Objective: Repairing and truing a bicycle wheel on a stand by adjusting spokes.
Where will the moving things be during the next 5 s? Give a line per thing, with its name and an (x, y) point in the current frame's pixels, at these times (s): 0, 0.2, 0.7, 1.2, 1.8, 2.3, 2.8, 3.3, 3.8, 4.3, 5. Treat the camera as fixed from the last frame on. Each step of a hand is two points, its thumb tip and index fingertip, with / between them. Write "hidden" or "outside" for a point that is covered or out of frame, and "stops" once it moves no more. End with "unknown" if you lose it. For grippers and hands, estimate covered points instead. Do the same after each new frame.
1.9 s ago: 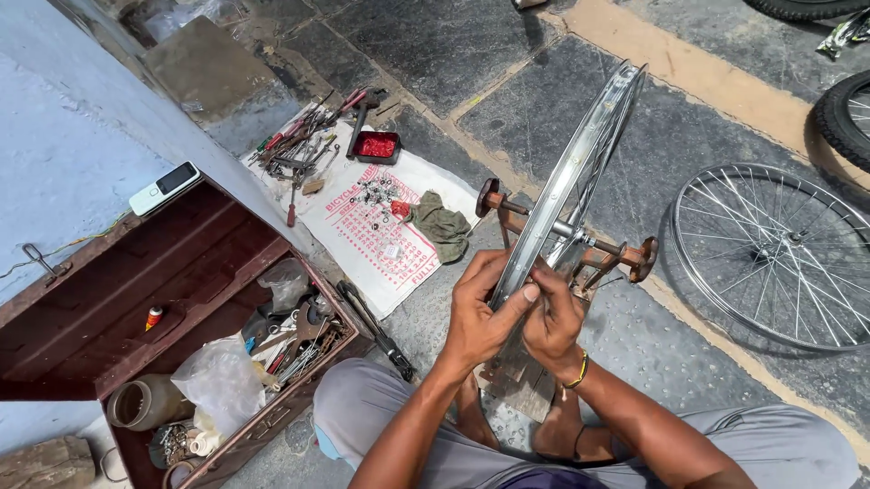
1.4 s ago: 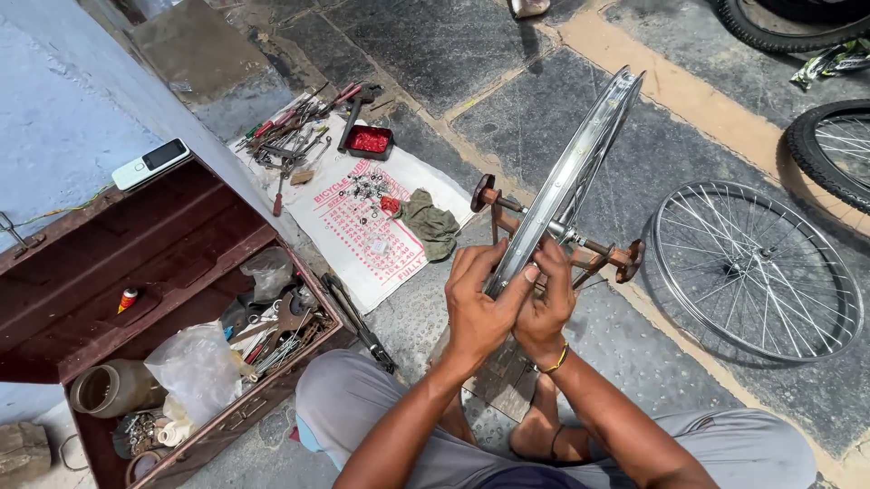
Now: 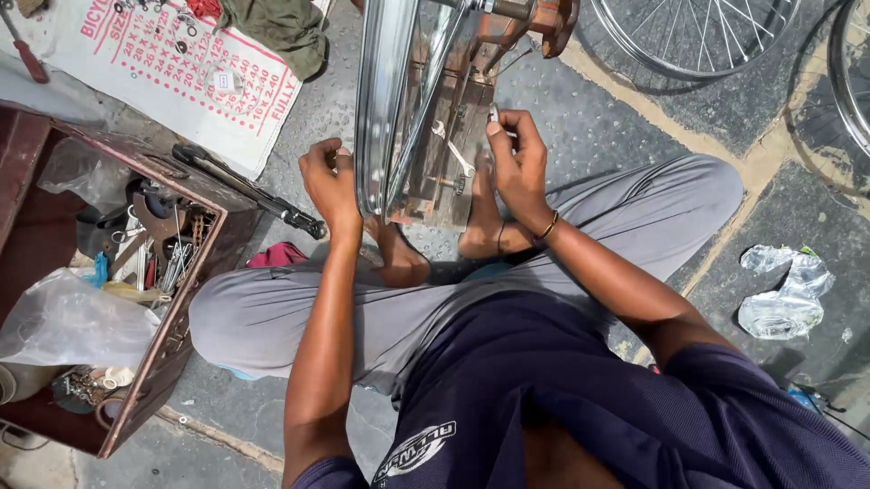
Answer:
chrome spoked bicycle wheel: (401, 95) (414, 107) (409, 119) (403, 123) (408, 92) (434, 35) (419, 47) (432, 46) (430, 44) (420, 40) (417, 40)
round metal spoke key: (493, 117) (478, 149) (413, 226) (418, 230) (398, 171) (391, 154) (389, 126) (405, 106) (369, 126) (384, 136) (367, 128)
left hand: (340, 151)/(335, 144) (373, 151)/(369, 157) (383, 158)/(371, 168) (383, 156)/(372, 163) (376, 202)/(362, 196) (371, 146)/(364, 143) (355, 132)/(359, 143) (355, 132)/(349, 128) (353, 138)/(354, 150) (348, 159)/(366, 164) (332, 143)/(337, 160)
right hand: (492, 143)/(490, 138) (479, 161)/(477, 156) (396, 225)/(415, 221) (394, 232)/(411, 222) (405, 192)/(403, 161) (396, 150)/(400, 129) (403, 155)/(400, 108) (408, 117)/(429, 83) (383, 158)/(385, 119) (395, 163)/(410, 132) (373, 175)/(353, 116)

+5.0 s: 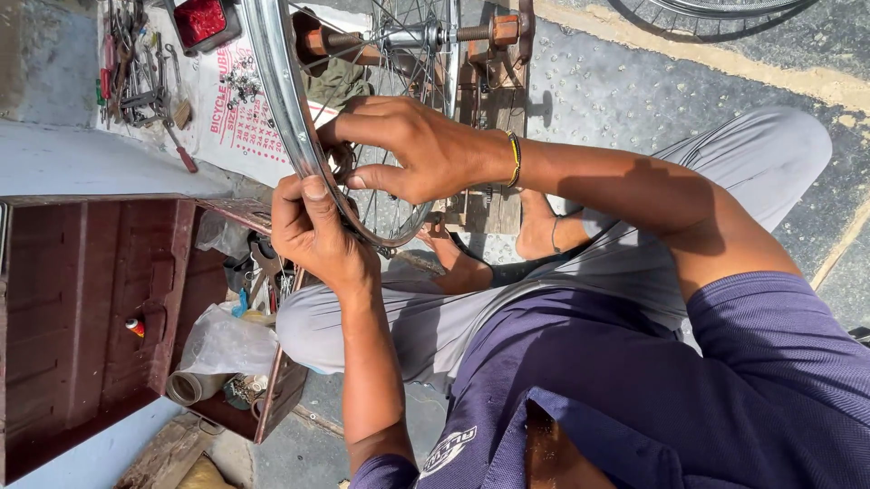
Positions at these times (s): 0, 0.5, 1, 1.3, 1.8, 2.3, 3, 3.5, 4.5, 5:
chrome spoked bicycle wheel: (360, 75) (357, 73) (360, 72) (358, 67) (353, 73) (356, 68) (353, 63) (354, 64) (376, 102) (413, 142)
round metal spoke key: (340, 160) (343, 170) (344, 174) (346, 157) (365, 170) (336, 159) (332, 156) (338, 162) (485, 106) (482, 184)
left hand: (309, 182)/(325, 192) (312, 186)/(335, 182) (315, 186)/(342, 188) (312, 176)/(329, 183) (282, 231)/(292, 185) (303, 178)/(314, 180) (298, 172)/(325, 181) (306, 175)/(331, 178) (347, 234)/(368, 222) (426, 186)/(425, 183)
right hand: (355, 198)/(327, 153) (362, 199)/(362, 172) (360, 198)/(364, 170) (369, 179)/(345, 154) (370, 194)/(380, 161) (352, 188)/(316, 138) (352, 178)/(329, 142) (340, 178)/(330, 134) (483, 122)/(493, 113) (483, 192)/(487, 179)

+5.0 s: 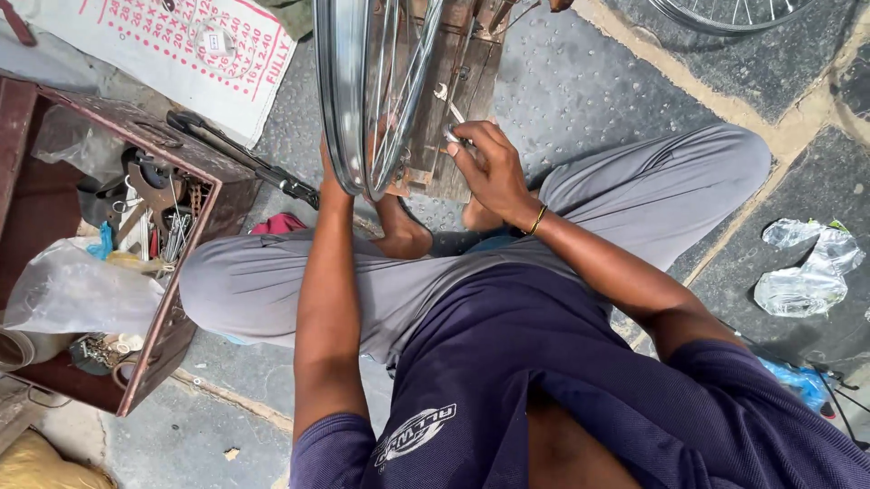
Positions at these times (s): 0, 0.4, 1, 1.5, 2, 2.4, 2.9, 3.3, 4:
chrome spoked bicycle wheel: (370, 75) (371, 77) (373, 82) (373, 78) (383, 61) (376, 6) outside outside outside
round metal spoke key: (454, 137) (427, 161) (404, 186) (405, 180) (414, 149) (358, 144) (385, 112) (374, 82) (356, 63)
left hand: (379, 130)/(376, 127) (375, 130)/(371, 124) (385, 129)/(375, 135) (385, 141)/(383, 131) (378, 187)/(370, 169) (339, 164)/(333, 169) (348, 125)/(350, 129) (314, 120)/(299, 104) (310, 85)/(311, 88)
right hand: (455, 146)/(460, 132) (427, 168)/(431, 153) (393, 195)/(406, 176) (393, 184)/(409, 175) (420, 164)/(415, 130) (378, 171)/(358, 124) (390, 132)/(380, 69) (375, 104)/(384, 66) (377, 105)/(340, 12)

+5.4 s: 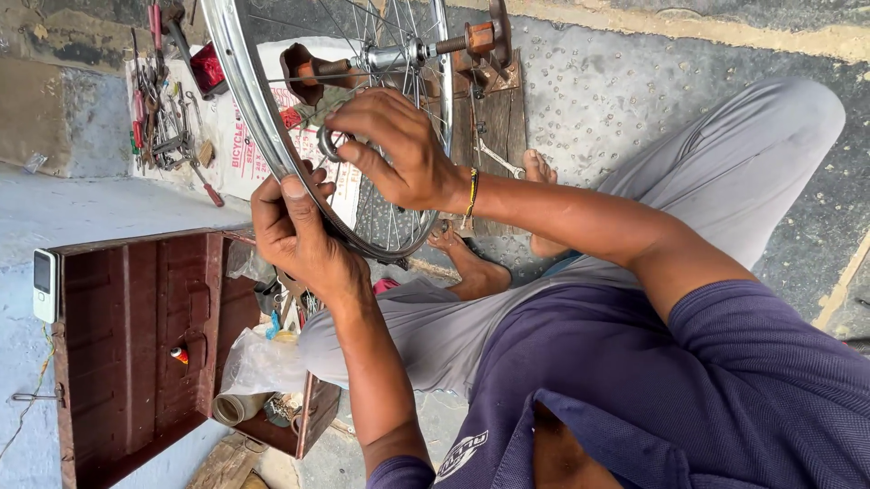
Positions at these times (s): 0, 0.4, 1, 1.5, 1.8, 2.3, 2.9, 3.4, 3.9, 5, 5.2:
chrome spoked bicycle wheel: (337, 82) (340, 81) (339, 88) (336, 85) (329, 83) (337, 88) (385, 126) (384, 151) (368, 157) (366, 146) (371, 153)
round metal spoke key: (332, 143) (356, 127) (325, 166) (332, 157) (317, 169) (327, 138) hidden hidden hidden hidden (456, 194)
left hand: (290, 183)/(296, 175) (291, 188)/(303, 195) (292, 185)/(323, 182) (287, 181)/(295, 178) (283, 186)/(301, 187) (293, 159)/(276, 135) (348, 250)/(364, 243) (442, 240)/(412, 226) (389, 256)/(376, 253) (427, 245)/(415, 241) (396, 277)/(382, 259)
right hand: (344, 152)/(337, 124) (362, 155)/(358, 122) (343, 195)/(337, 171) (337, 172)/(335, 142) (321, 178)/(295, 143) (343, 159)/(343, 154) (464, 191)/(502, 194) (458, 197)/(500, 199) (460, 195)/(500, 197) (458, 184)/(490, 171) (459, 207)/(461, 193)

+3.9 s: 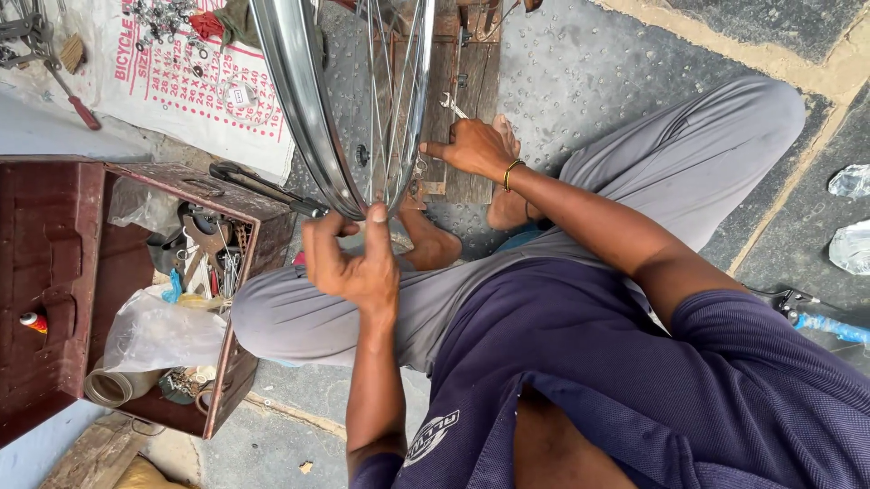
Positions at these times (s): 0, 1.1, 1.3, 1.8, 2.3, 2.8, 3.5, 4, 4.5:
chrome spoked bicycle wheel: (351, 79) (332, 71) (351, 77) (360, 5) outside outside outside outside outside
round metal spoke key: hidden hidden (434, 145) (335, 121) (320, 124) (347, 89) (303, 126) (332, 117) (324, 80)
left hand: (366, 205)/(348, 201) (396, 200)/(380, 195) (370, 231)/(351, 210) (318, 148)/(305, 135) (299, 151)/(272, 140) (300, 157)/(275, 137) (305, 145)/(304, 131) (314, 139)/(328, 139) (275, 135)/(262, 122)
right hand: (423, 151)/(464, 158) (426, 136)/(459, 128) (436, 160)/(438, 145) (340, 143)/(318, 109) (326, 128)/(326, 105) (342, 136)/(361, 68) (319, 121)/(324, 108) (364, 138)/(333, 98) (325, 91)/(333, 45)

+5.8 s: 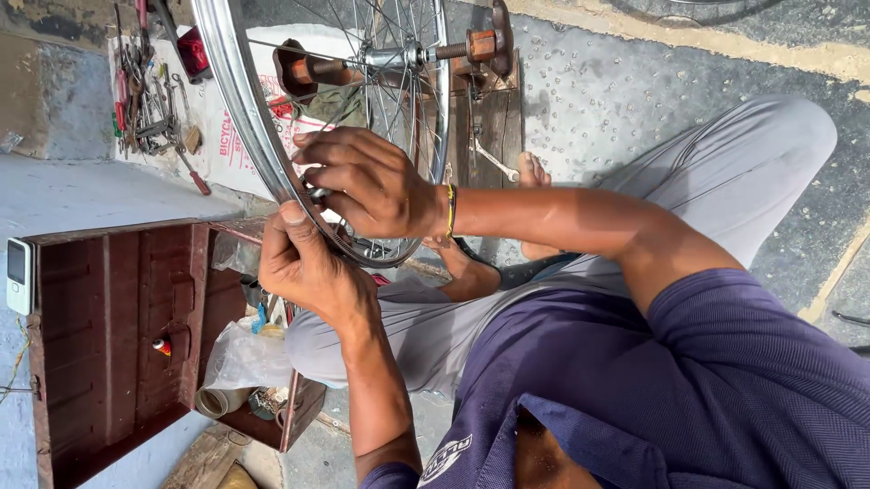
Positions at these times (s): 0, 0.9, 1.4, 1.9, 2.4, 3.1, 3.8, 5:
chrome spoked bicycle wheel: (329, 92) (325, 97) (327, 104) (329, 104) (312, 85) (352, 61) (398, 155) (380, 163)
round metal spoke key: (314, 194) (311, 185) (315, 173) (315, 194) (308, 178) hidden hidden (436, 207)
left hand: (283, 203)/(309, 203) (285, 211)/(302, 212) (294, 209)/(307, 184) (295, 216)/(305, 218) (274, 203)/(243, 182) (367, 251)/(374, 252) (411, 236)/(406, 232) (387, 261)/(378, 236)
right hand: (322, 190)/(323, 176) (327, 213)/(291, 173) (331, 199)/(328, 169) (335, 220)/(312, 184) (321, 201)/(323, 175) (457, 189)/(501, 177) (460, 185)/(508, 176) (445, 218)/(440, 197)

